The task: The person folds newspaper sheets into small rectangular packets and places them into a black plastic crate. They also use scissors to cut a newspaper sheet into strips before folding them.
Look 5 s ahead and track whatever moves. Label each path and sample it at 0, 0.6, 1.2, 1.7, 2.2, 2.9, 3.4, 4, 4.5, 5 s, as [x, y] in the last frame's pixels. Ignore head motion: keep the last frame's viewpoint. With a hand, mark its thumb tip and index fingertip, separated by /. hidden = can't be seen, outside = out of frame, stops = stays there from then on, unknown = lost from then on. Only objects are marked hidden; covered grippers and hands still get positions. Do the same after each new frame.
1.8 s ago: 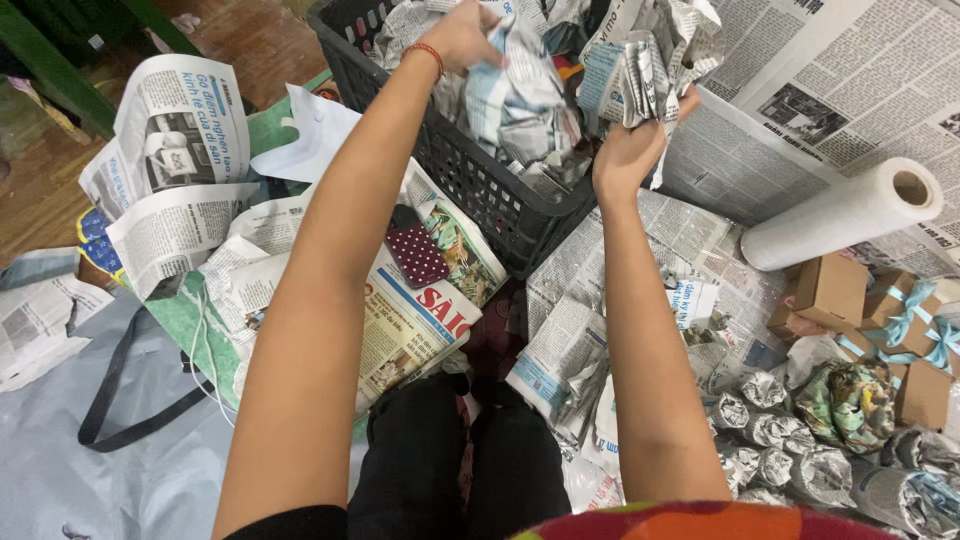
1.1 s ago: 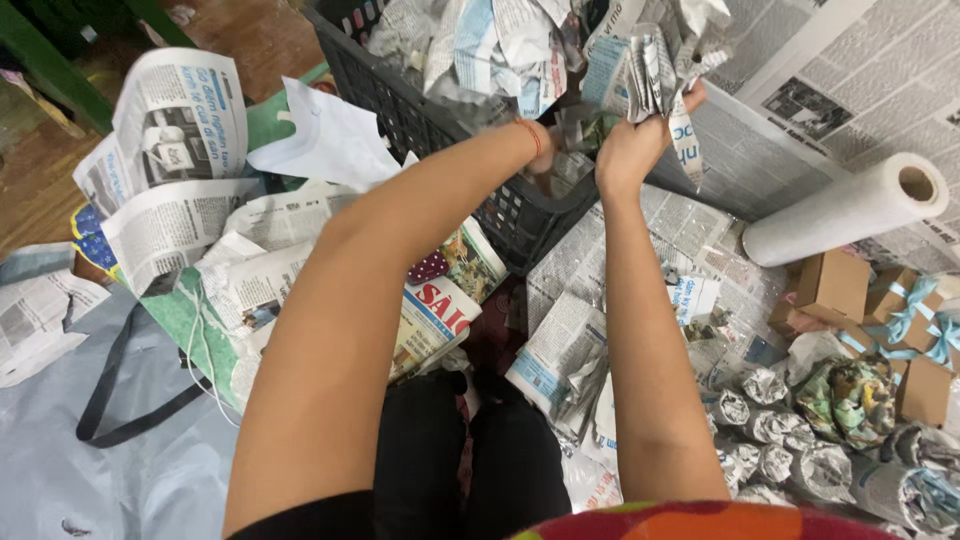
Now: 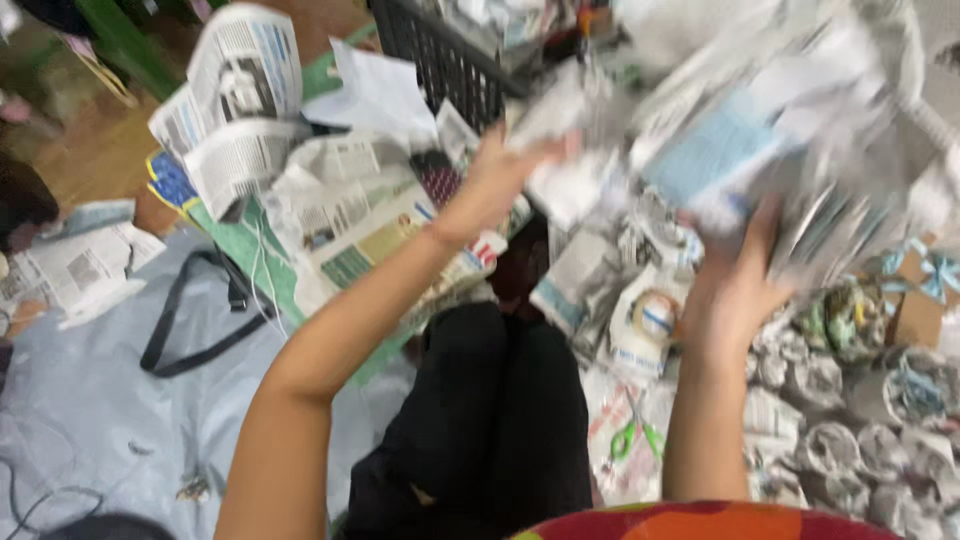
bundle of newspaper pieces: [780, 158] [495, 483] [475, 515] [483, 532] [480, 508] [487, 495] stops
large newspaper sheet with blue headline: [570, 143] [509, 379] [496, 408] [483, 410] [612, 389] [611, 366] [613, 375] [627, 394] [631, 409] [594, 471]
left hand: [557, 155]/[540, 130] [471, 457]/[471, 387] [504, 503]/[500, 417] [490, 501]/[520, 493] [506, 497]/[487, 418] [564, 400]/[539, 328] [576, 423]/[577, 374] [555, 374]/[573, 346] [560, 412]/[580, 377] [528, 397]/[557, 409]
right hand: [759, 218]/[794, 193] [525, 485]/[527, 438] [507, 498]/[513, 455] [526, 416]/[539, 397] [674, 431]/[705, 431] [658, 421]/[682, 394] [644, 408]/[646, 399] [641, 443]/[696, 434] [638, 441]/[671, 417] [627, 470]/[643, 458]

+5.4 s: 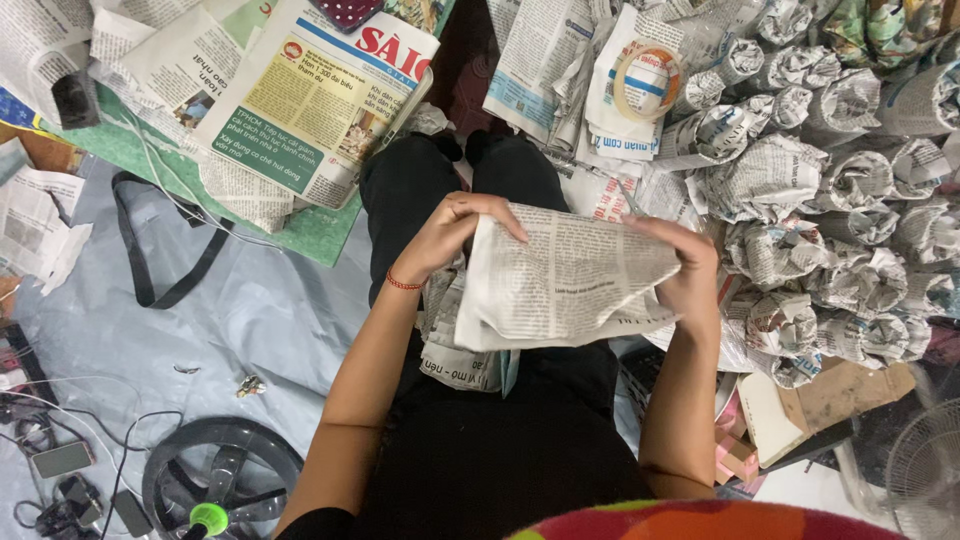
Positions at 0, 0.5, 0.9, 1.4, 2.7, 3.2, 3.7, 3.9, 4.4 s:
roll of clear tape: [646, 83] [646, 83] [646, 83] [646, 83] [646, 83] [646, 83] [646, 83] [661, 101] [699, 148]
large newspaper sheet with blue headline: [567, 278] [568, 238] [575, 212] [572, 205] [593, 258] [598, 220] [613, 102] [625, 81] [640, 83]
left hand: [484, 217]/[516, 232] [523, 217]/[532, 192] [522, 209]/[521, 168] [520, 213]/[515, 168] [528, 211]/[545, 215] [565, 195]/[569, 178] [587, 45]/[607, 57] [630, 18]/[643, 34] [623, 50]/[650, 49]
right hand: [627, 251]/[628, 229] [645, 249]/[627, 242] [618, 222]/[647, 195] [621, 218]/[641, 204] [628, 245]/[611, 226] [660, 251]/[619, 231] [653, 152]/[661, 129] [631, 136]/[668, 94] [679, 194]/[710, 183]

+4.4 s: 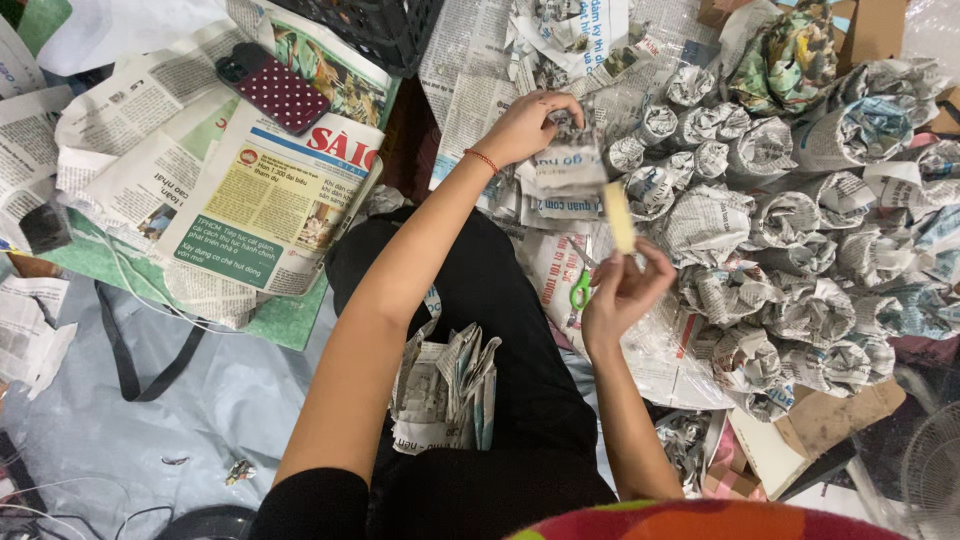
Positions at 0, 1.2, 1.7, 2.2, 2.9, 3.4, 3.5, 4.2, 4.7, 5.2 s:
roll of clear tape: [618, 219] [561, 184] stops
large newspaper sheet with blue headline: [567, 158] [548, 208] stops
small folded newspaper with bold black heading: hidden hidden [444, 338] [439, 282] [468, 267] [486, 143] [483, 139] [508, 124] hidden hidden
torn newspaper scrap: hidden hidden [490, 327] [514, 309] [547, 287] [611, 27] [605, 38] [588, 36] stops
folded newspaper with blue stripe: hidden hidden hidden hidden hidden hidden hidden [608, 103] [546, 194] [531, 176]
left hand: [553, 126]/[576, 125] [434, 335]/[423, 310] [453, 355]/[444, 314] [418, 309]/[429, 282] [474, 281]/[469, 271] [490, 157]/[491, 146] [493, 155]/[494, 144] [529, 187]/[519, 139] [516, 224]/[517, 200] [510, 210]/[502, 192]
right hand: [615, 255]/[640, 244] [461, 344]/[447, 314] [500, 310]/[487, 299] [551, 288]/[557, 290] [521, 277]/[533, 259] [606, 33]/[641, 20] [603, 44]/[646, 36] [606, 97]/[608, 71] [568, 218]/[598, 190] [571, 149]/[596, 130]

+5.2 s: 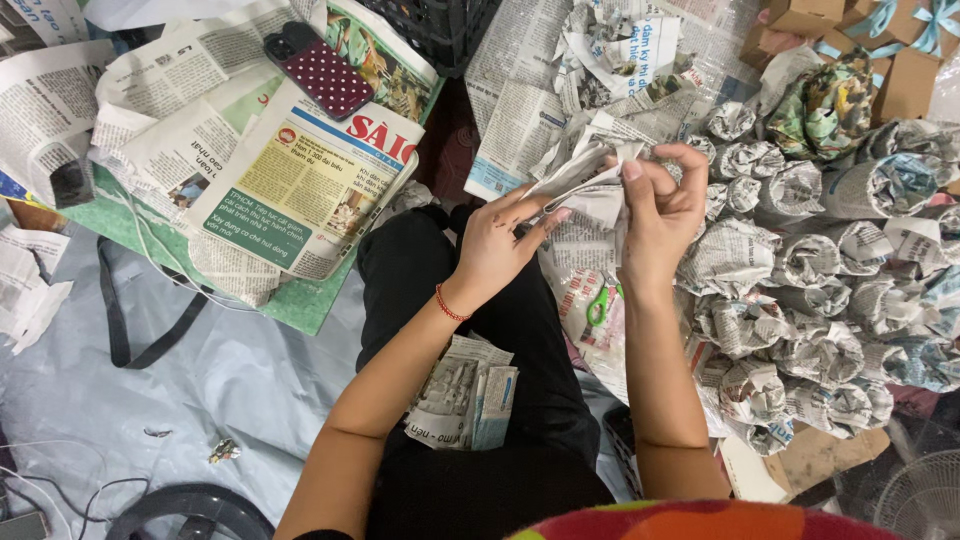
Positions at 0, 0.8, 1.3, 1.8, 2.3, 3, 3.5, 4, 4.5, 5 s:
roll of clear tape: [610, 198] [610, 198] [610, 198] [610, 198] [610, 198] [610, 198] [610, 198] [610, 198] [640, 191] [610, 176]
folded newspaper with blue stripe: [588, 187] [537, 197] [566, 250] [601, 289] [612, 270] [569, 275] [581, 258] [542, 237] [586, 190] [607, 191]
left hand: [564, 218]/[556, 199] [523, 205]/[508, 199] [532, 257]/[532, 242] [552, 302]/[561, 261] [569, 308]/[578, 274] [528, 254]/[533, 253] [541, 253]/[540, 229] [515, 233]/[513, 230] [545, 182]/[538, 184] [567, 165]/[565, 145]
right hand: [633, 166]/[659, 151] [654, 73]/[657, 52] [584, 267]/[603, 263] [590, 299]/[615, 308] [645, 276]/[627, 274] [602, 296]/[637, 278] [623, 241]/[621, 237] [593, 227]/[624, 211] [620, 226]/[626, 212] [592, 206]/[598, 193]

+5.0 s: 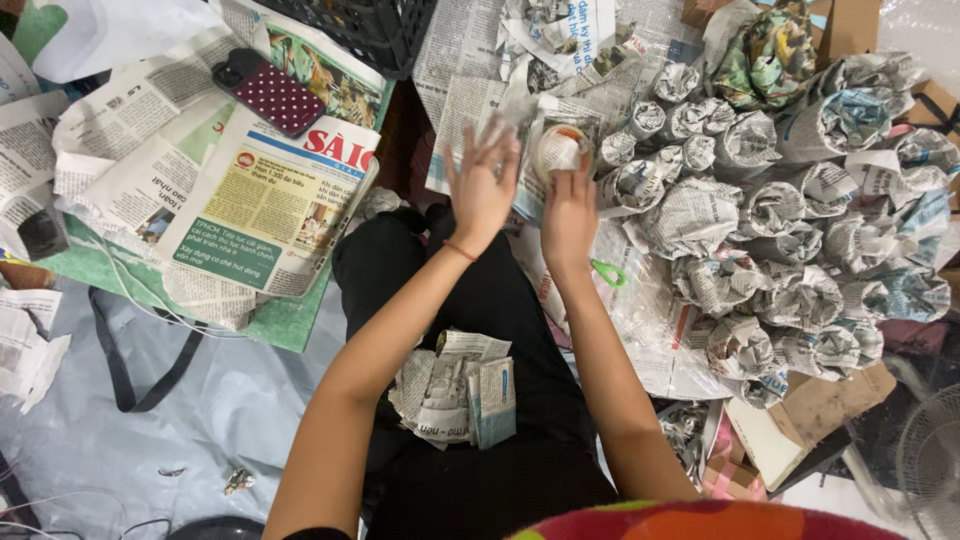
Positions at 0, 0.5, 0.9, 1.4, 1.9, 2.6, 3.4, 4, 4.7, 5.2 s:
green-handled scissors: [603, 270] [603, 270] [603, 270] [603, 270] [612, 281] [620, 291] [606, 291] [578, 295] [590, 294] [596, 294]
bundle of newspaper pieces: [454, 390] [454, 390] [454, 390] [454, 390] [454, 390] [454, 390] [454, 390] [446, 375] [399, 406] [399, 406]
small folded newspaper with bold black heading: [510, 123] [523, 239] [533, 288] [560, 308] [570, 289] [579, 276] [581, 274] [530, 280] [530, 280] hidden
folded newspaper with light blue panel: [492, 401] [492, 401] [492, 401] [492, 401] [492, 401] [492, 401] [492, 401] [493, 376] [551, 303] [552, 263]
left hand: [518, 150]/[513, 131] [509, 253]/[498, 197] [515, 283]/[497, 226] [518, 284]/[545, 267] [548, 287]/[562, 231] [534, 268]/[558, 251] [553, 274]/[572, 231] [469, 358]/[475, 319] [502, 333]/[507, 317] [517, 268]/[544, 240]
right hand: [551, 188]/[554, 174] [561, 236]/[568, 211] [557, 289]/[574, 289] [577, 333]/[574, 329] [576, 299]/[586, 270] [614, 300]/[626, 292] [615, 294]/[624, 280] [510, 380]/[510, 359] [594, 298]/[577, 285] [592, 295]/[601, 277]

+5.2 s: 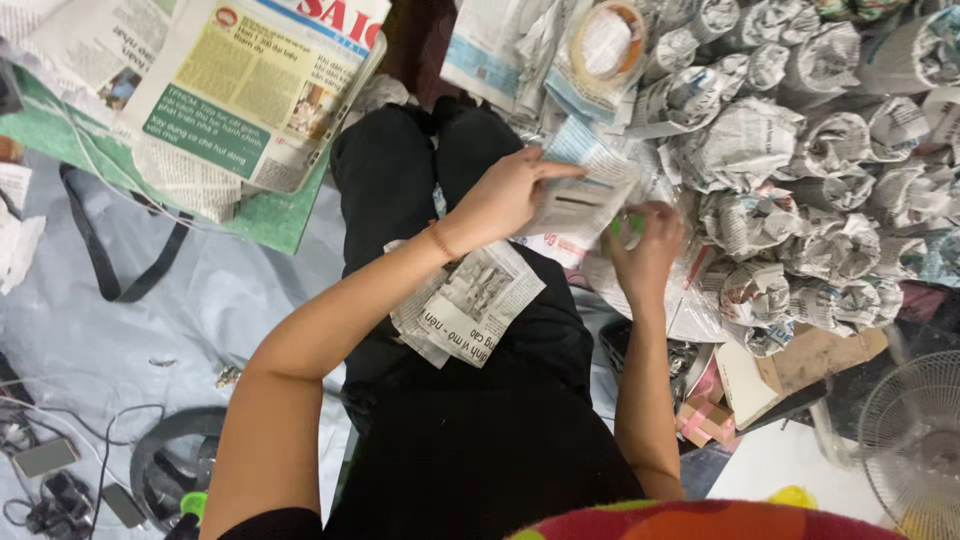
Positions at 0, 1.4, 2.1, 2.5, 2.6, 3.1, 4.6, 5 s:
folded newspaper with light blue panel: [582, 187] [610, 191] [622, 182] [622, 182] [622, 182] [622, 182] [622, 182] hidden
folded newspaper with photo and black headline: [480, 300] [480, 300] [520, 260] [574, 218] [550, 246] [531, 273] [578, 248] [606, 220]
left hand: [543, 189]/[579, 158] [567, 210]/[594, 166] [479, 309]/[479, 236] [475, 241]/[468, 197] [481, 232]/[472, 181] [492, 216]/[512, 188] [559, 224]/[595, 180] [594, 189]/[634, 173]
right hand: [618, 228]/[632, 208] [618, 234]/[638, 217] [576, 229]/[575, 234] [641, 242]/[627, 228] [601, 293]/[588, 266] [532, 294]/[526, 294] [637, 243]/[644, 234] [623, 267]/[643, 242]

